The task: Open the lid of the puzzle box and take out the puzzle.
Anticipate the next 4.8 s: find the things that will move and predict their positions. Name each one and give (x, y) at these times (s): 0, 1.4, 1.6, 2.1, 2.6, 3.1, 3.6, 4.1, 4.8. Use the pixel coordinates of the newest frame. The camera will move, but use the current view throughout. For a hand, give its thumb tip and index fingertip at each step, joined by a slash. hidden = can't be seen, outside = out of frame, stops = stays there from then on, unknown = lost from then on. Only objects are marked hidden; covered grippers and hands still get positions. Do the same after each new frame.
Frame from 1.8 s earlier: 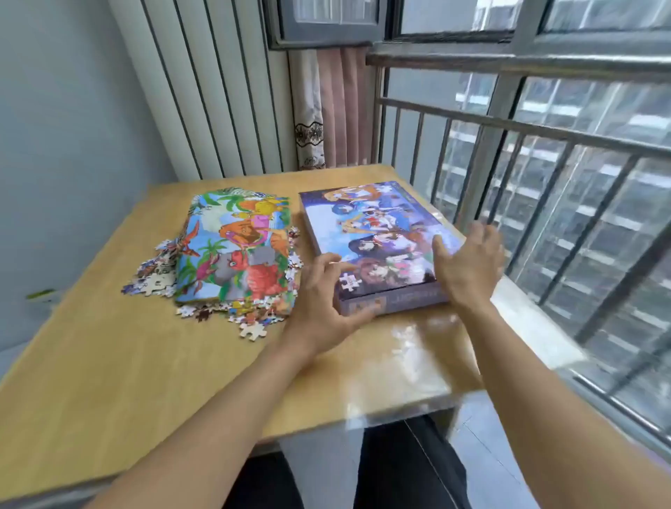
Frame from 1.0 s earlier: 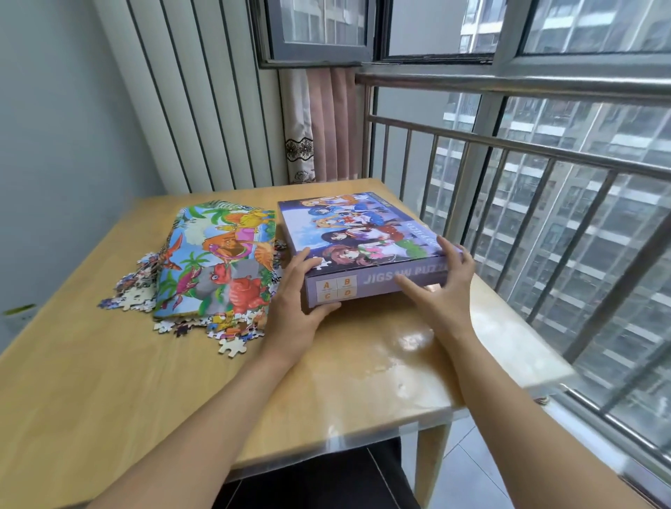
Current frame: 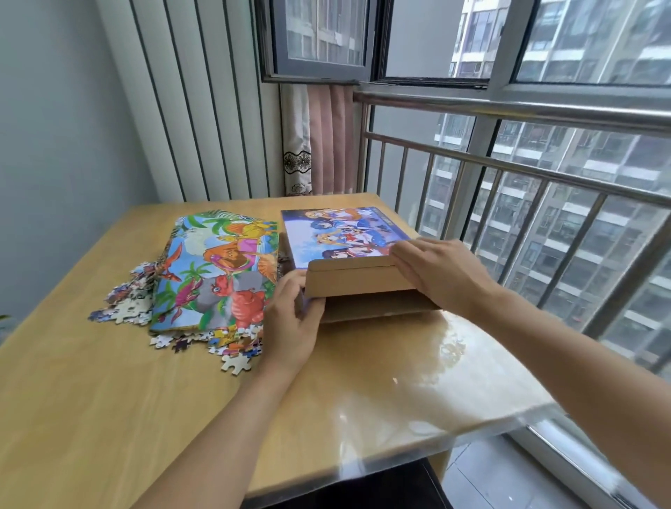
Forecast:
purple jigsaw puzzle box: (354, 257) (385, 262) (385, 262) (385, 262) (385, 262) (385, 262) (385, 262) (385, 262) (331, 245)
colorful dinosaur picture sheet: (217, 271) (230, 280) (233, 244) (267, 213) (311, 163) (242, 254) (245, 274) (272, 275) (410, 265)
green illustrated picture sheet: (215, 213) hidden hidden (169, 255) (205, 246) (171, 273) (209, 187) (261, 173) hidden
left hand: (319, 297)/(318, 281) (166, 289)/(142, 267) (166, 278)/(150, 264) (164, 276)/(164, 268) (145, 235)/(153, 218) (171, 267)/(172, 251) (186, 268)/(174, 243) (221, 237)/(222, 234) (352, 305)/(355, 300)
right hand: (397, 256)/(403, 259) (254, 245)/(266, 242) (264, 223)/(259, 214) (298, 216)/(294, 213) (329, 201)/(317, 196) (283, 238)/(283, 235) (263, 241)/(269, 254) (300, 236)/(296, 250) (444, 251)/(433, 255)

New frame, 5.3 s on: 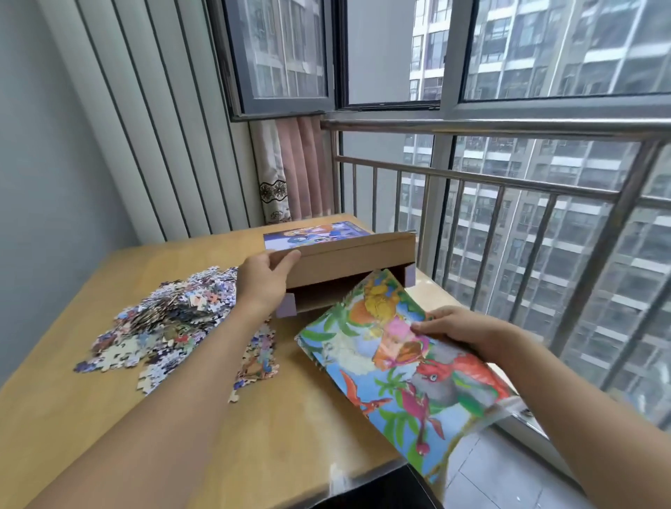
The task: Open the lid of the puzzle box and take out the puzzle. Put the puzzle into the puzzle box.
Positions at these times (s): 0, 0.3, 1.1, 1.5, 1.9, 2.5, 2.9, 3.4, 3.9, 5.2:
purple jigsaw puzzle box: (330, 257) (329, 257) (331, 262) (335, 264) (333, 265) (347, 267) (337, 271) (335, 278) stops
colorful dinosaur picture sheet: (401, 362) (406, 351) (364, 329) (357, 320) (355, 313) hidden hidden hidden hidden hidden
handful of jigsaw pieces: hidden hidden hidden hidden hidden hidden hidden (233, 326) (233, 323) (232, 307)
left hand: (297, 249)/(293, 263) (293, 248)/(288, 262) (297, 271)/(303, 267) (300, 275)/(305, 268) (301, 275)/(307, 266) (301, 274)/(306, 266) (309, 294)/(309, 292) (185, 344)/(182, 316) (208, 343)/(206, 324) (181, 315)/(185, 311)
right hand: (410, 334)/(417, 342) (418, 334)/(416, 348) (394, 305)/(393, 312) (391, 311)/(389, 311) (384, 316)/(383, 317) (356, 333)/(348, 305) (331, 334)/(326, 319) (219, 361)/(235, 291) (224, 340)/(240, 306) (218, 317)/(225, 302)

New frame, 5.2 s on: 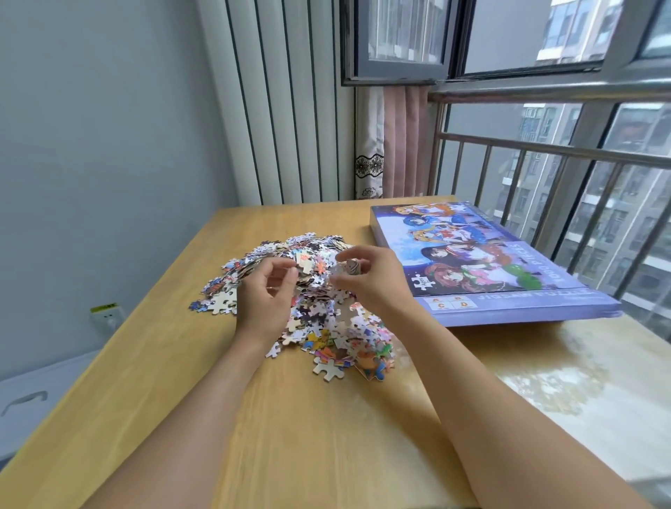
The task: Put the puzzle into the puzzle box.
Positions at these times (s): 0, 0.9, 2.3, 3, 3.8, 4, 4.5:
purple jigsaw puzzle box: (461, 258) (456, 235) (458, 231) (454, 239) (454, 251) stops
handful of jigsaw pieces: (344, 270) (480, 257) (465, 267) (456, 276) hidden hidden hidden
left hand: (292, 269)/(297, 265) (430, 255)/(425, 250) (421, 232)/(418, 229) (416, 237)/(415, 232) (327, 281)/(331, 278) (290, 288)/(273, 266) (267, 285)/(269, 275)
right hand: (329, 278)/(336, 263) (480, 239)/(473, 229) (504, 283)/(477, 257) (496, 283)/(491, 295) (343, 403)/(361, 301) (320, 361)/(351, 299) (303, 299)/(295, 240)

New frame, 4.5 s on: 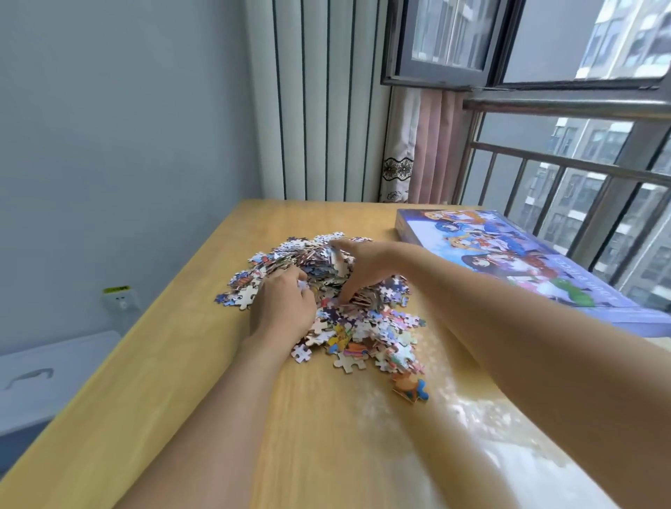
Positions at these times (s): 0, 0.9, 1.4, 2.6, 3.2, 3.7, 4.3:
purple jigsaw puzzle box: (503, 262) (503, 262) (503, 262) (520, 273) (533, 248) (554, 246) (533, 246)
handful of jigsaw pieces: (338, 268) (392, 249) (413, 299) (515, 397) (581, 302) (564, 280) (521, 276)
left hand: (301, 283)/(303, 273) (325, 277)/(328, 272) (354, 286)/(361, 280) (471, 336)/(496, 293) (521, 241)/(514, 240) (528, 232)/(529, 235) (508, 236)/(507, 235)
right hand: (337, 302)/(330, 239) (385, 255)/(394, 241) (406, 295)/(404, 299) (509, 389)/(500, 392) (574, 299)/(562, 301) (577, 272)/(565, 272) (528, 269)/(541, 263)

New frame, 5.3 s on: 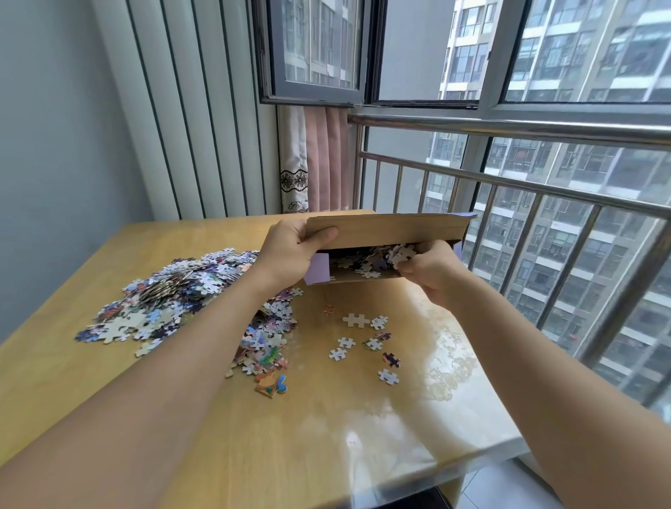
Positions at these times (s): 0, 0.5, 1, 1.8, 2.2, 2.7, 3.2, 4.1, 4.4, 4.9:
purple jigsaw puzzle box: (383, 241) (381, 230) (363, 181) (381, 242) (382, 251) (370, 262) (377, 264) stops
handful of jigsaw pieces: (377, 259) (371, 249) (372, 254) (375, 262) (374, 274) hidden hidden hidden hidden hidden
handful of jigsaw pieces: hidden hidden hidden hidden hidden hidden hidden (265, 332) (258, 331) (255, 317)
left hand: (332, 229)/(337, 225) (329, 214)/(334, 207) (297, 139)/(303, 150) (327, 233)/(330, 228) (328, 250)/(334, 247) (346, 298)/(348, 295) (206, 324)/(207, 310) (236, 343)/(240, 328) (234, 341)/(239, 324) (229, 324)/(232, 317)
right hand: (398, 269)/(401, 261) (396, 250)/(395, 249) (397, 187)/(393, 190) (314, 332)/(351, 301) (275, 333)/(267, 311) (318, 369)/(320, 360) (229, 376)/(249, 297) (254, 381)/(269, 314) (252, 356)/(254, 312) (260, 326)/(264, 318)

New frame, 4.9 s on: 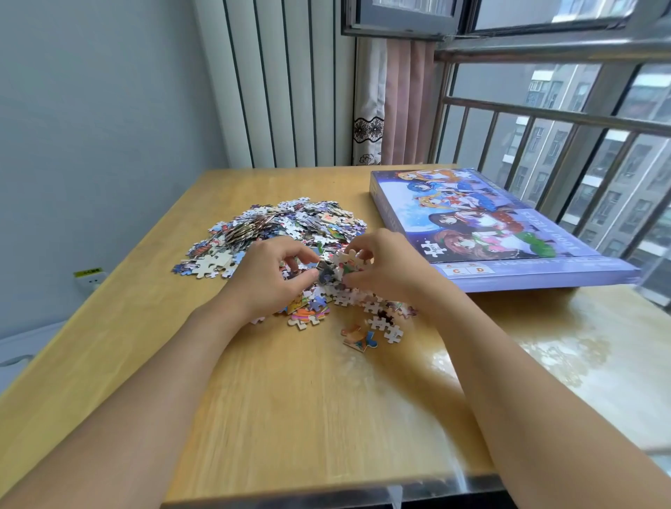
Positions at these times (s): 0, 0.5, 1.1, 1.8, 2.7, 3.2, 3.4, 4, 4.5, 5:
purple jigsaw puzzle box: (470, 222) (470, 222) (460, 198) (491, 199) (501, 157) (491, 132) (499, 150) (480, 207) (463, 213) (463, 213)
handful of jigsaw pieces: (342, 267) (416, 228) (479, 232) (489, 223) (476, 183) hidden hidden hidden hidden hidden
left hand: (315, 271)/(318, 264) (376, 275)/(378, 246) (431, 216)/(426, 230) (458, 171)/(459, 175) (444, 109)/(450, 109) (436, 80)/(436, 83) (442, 102)/(438, 134) (426, 264)/(428, 268) (244, 239)/(216, 225) (257, 241)/(245, 224)
right hand: (346, 276)/(350, 268) (400, 220)/(412, 224) (474, 226)/(470, 223) (503, 213)/(484, 210) (499, 201)/(494, 189) (519, 137)/(511, 136) (511, 183)/(510, 193) (423, 236)/(409, 240) (282, 226)/(319, 204) (294, 239)/(303, 227)

